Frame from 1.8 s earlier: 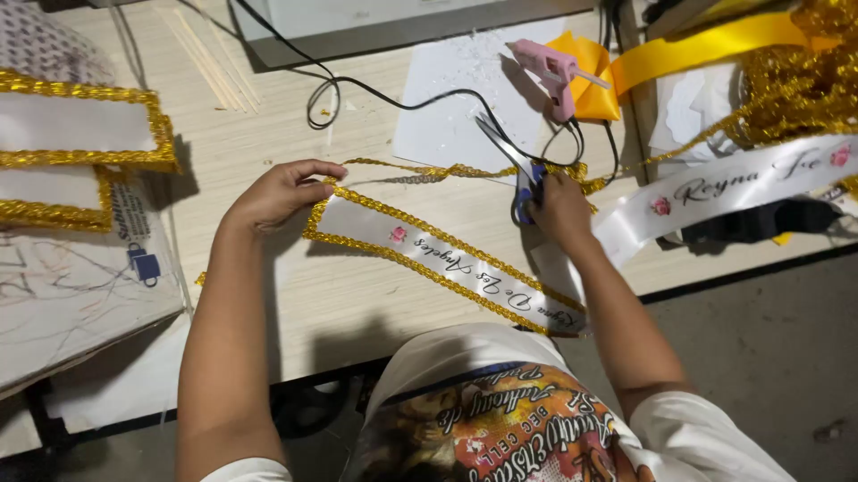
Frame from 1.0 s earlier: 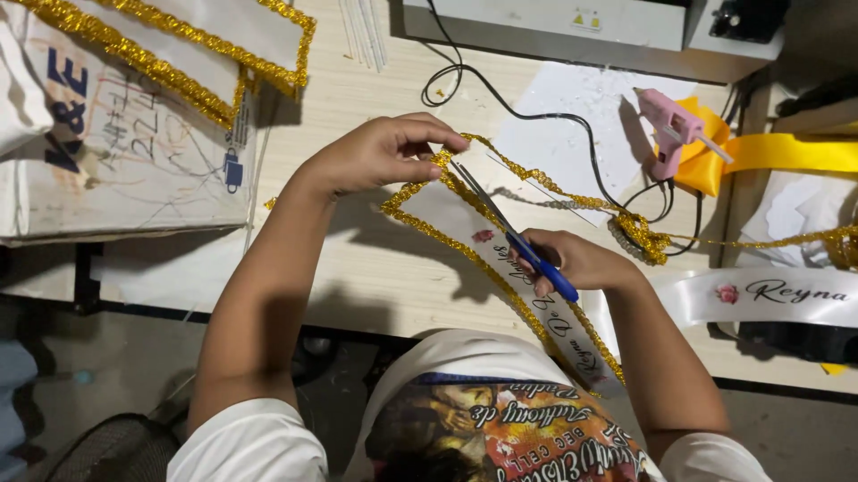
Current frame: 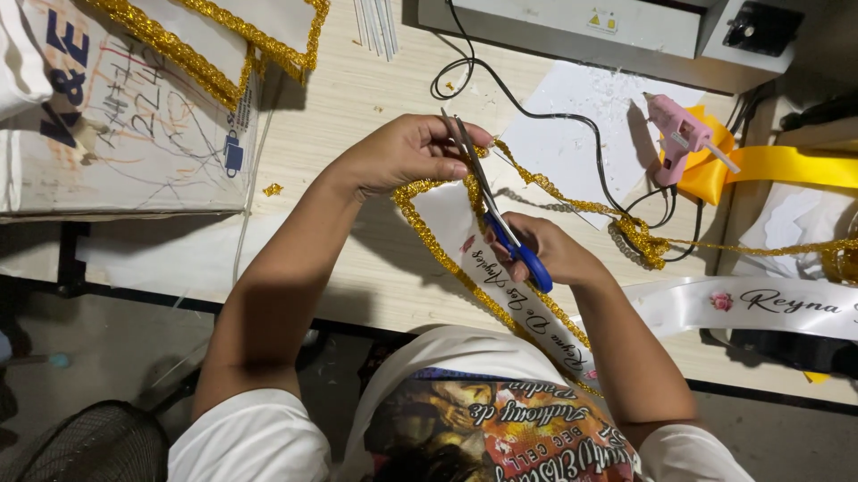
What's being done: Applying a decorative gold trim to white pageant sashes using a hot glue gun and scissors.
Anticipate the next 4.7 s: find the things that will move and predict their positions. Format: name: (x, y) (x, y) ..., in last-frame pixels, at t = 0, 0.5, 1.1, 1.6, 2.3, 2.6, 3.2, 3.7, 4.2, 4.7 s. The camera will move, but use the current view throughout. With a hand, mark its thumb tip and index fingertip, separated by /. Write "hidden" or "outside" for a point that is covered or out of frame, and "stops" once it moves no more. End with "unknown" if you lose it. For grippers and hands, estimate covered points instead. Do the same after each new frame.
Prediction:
white sash with gold border: (517, 297) (517, 298) (518, 297) (516, 291) (508, 277) (508, 274) (515, 276) (518, 280) (524, 283) (527, 281)
blue-handled scissors: (499, 221) (499, 220) (497, 219) (497, 211) (609, 236) (605, 234) (621, 245) stops
long gold trim strand: (556, 194) (557, 194) (558, 200) (557, 197) (612, 206) stops
left hand: (465, 175)/(486, 144) (466, 177)/(487, 152) (470, 182)/(491, 156) (468, 181)/(490, 153) (419, 139)/(422, 87) (422, 143)/(423, 99) (449, 161)/(458, 109) (419, 143)/(411, 132) (445, 139)/(431, 114) (437, 131)/(427, 114)
right hand: (514, 285)/(489, 242) (519, 279)/(495, 245) (522, 280)/(490, 241) (516, 275)/(496, 238) (610, 267)/(624, 235) (615, 256)/(636, 259) (460, 154)/(456, 157) (490, 130)/(485, 135) (484, 137)/(486, 145) (496, 119)/(484, 130)

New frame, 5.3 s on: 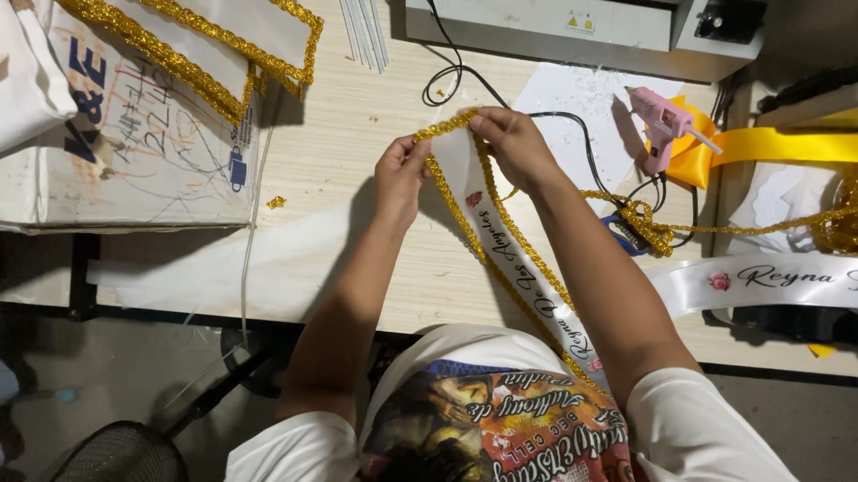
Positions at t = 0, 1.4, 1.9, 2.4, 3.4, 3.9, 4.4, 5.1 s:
white sash with gold border: (520, 270) (540, 196) (568, 61) (646, 146) (560, 236) stops
blue-handled scissors: (618, 229) (618, 229) (618, 229) (618, 229) (618, 229) hidden hidden (551, 274)
long gold trim strand: (599, 195) (599, 195) (599, 195) (599, 195) (593, 204) (544, 196) (585, 197) (594, 209)
left hand: (426, 143)/(427, 141) (446, 155)/(442, 127) (512, 173)/(509, 177) (421, 182)/(426, 172) (473, 197)/(471, 179) (474, 194)/(470, 186) (453, 232)/(459, 229) (508, 230)/(511, 228)
right hand: (476, 116)/(464, 115) (497, 79)/(490, 88) unknown

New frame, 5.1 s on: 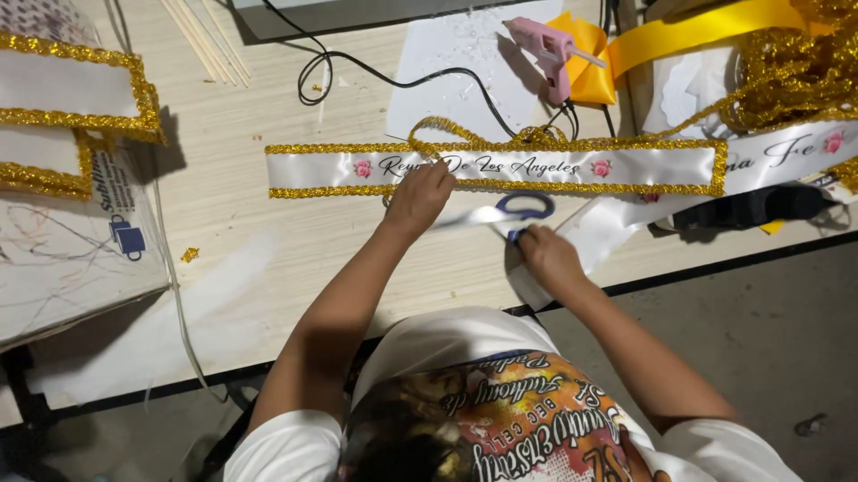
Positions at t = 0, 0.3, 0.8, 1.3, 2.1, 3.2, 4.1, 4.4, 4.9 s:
blue-handled scissors: (496, 216) (472, 249) stops
pink hot glue gun: (547, 52) (547, 52) (547, 52) (545, 27) (566, 12) (262, 172) (256, 174) (254, 170) (254, 160)
long gold trim strand: (469, 135) (465, 128) (414, 175) (448, 137) (422, 155) (365, 194) (368, 190) stops
left hand: (442, 186)/(444, 183) (446, 195)/(445, 194) (409, 197)/(406, 179) (346, 218)/(344, 211) (350, 215)/(344, 204) stops
right hand: (525, 250)/(527, 246) (502, 273)/(504, 268) (439, 184)/(438, 175) (560, 64)/(589, 46) (573, 31)/(580, 19) (307, 165)/(308, 154) (302, 170)/(307, 154) (298, 166)/(303, 149) (299, 158)/(304, 141)

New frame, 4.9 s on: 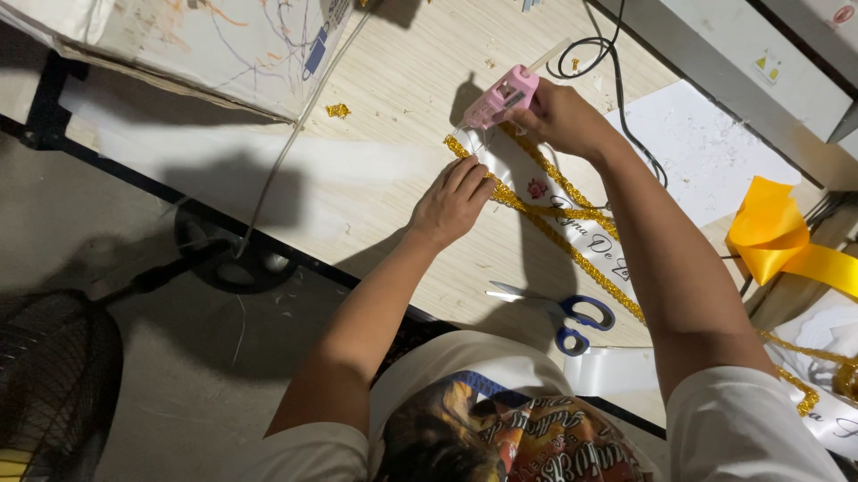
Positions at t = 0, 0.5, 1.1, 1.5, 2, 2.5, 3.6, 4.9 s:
pink hot glue gun: (505, 96) (520, 85) (529, 76) (532, 76) (642, 106) (759, 204) (766, 193) (766, 193)
long gold trim strand: (570, 213) (572, 215) (572, 214) (575, 214) (577, 217) (610, 219) (567, 127) (550, 105)
left hand: (482, 194)/(489, 178) (482, 195)/(490, 179) (482, 195)/(491, 178) (483, 195)/(491, 179) (485, 197)/(493, 181) (493, 186)/(506, 169) (449, 110)/(450, 107) (452, 110)/(447, 96)
right hand: (508, 115)/(517, 102) (526, 103)/(534, 93) (534, 95)/(545, 92) (537, 95)/(547, 89) (632, 128)/(634, 120) (736, 220)/(751, 216) (491, 87)/(485, 85) (485, 74)/(485, 72)

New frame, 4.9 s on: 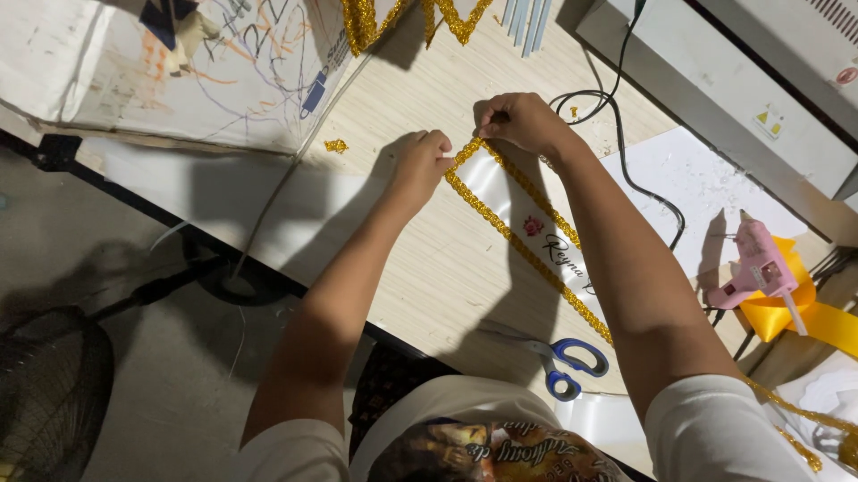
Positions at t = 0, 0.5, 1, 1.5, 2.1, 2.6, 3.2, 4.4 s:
long gold trim strand: (547, 163) (467, 152) (468, 153) (464, 152) (597, 220) (597, 218) (598, 222) (601, 235)
left hand: (452, 162)/(447, 149) (440, 180)/(446, 171) (442, 184)/(446, 173) (447, 189)/(450, 178) (454, 190)/(451, 184) (448, 192)/(451, 183) (449, 185)/(452, 179) (445, 192)/(445, 181)
right hand: (484, 132)/(484, 130) (484, 134)/(484, 130) (480, 137)/(492, 127) (482, 141)/(476, 129) (480, 153)/(475, 139) (486, 149)/(482, 136) (487, 153)/(480, 144) (480, 160)/(480, 151)

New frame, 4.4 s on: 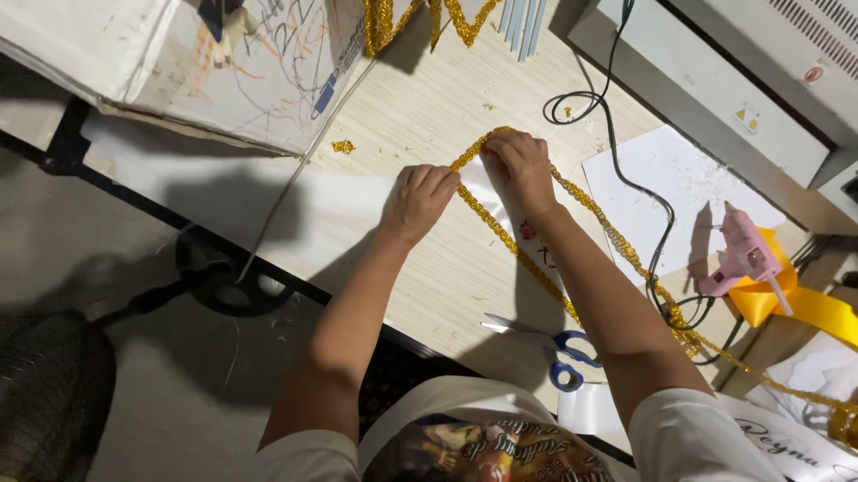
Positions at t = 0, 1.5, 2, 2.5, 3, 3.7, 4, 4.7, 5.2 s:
left hand: (454, 187)/(455, 176) (442, 174)/(446, 169) (449, 170)/(445, 169) (449, 171)/(444, 171) (449, 170)/(444, 173) (450, 170)/(444, 175) (448, 170)/(445, 175) stops
right hand: (486, 157)/(486, 148) (493, 148)/(485, 137) (493, 160)/(485, 142) (500, 150)/(493, 136) (486, 149)/(482, 141) (490, 150)/(480, 142) (495, 140)/(491, 133) (509, 129)/(502, 125) (465, 162)/(463, 157)

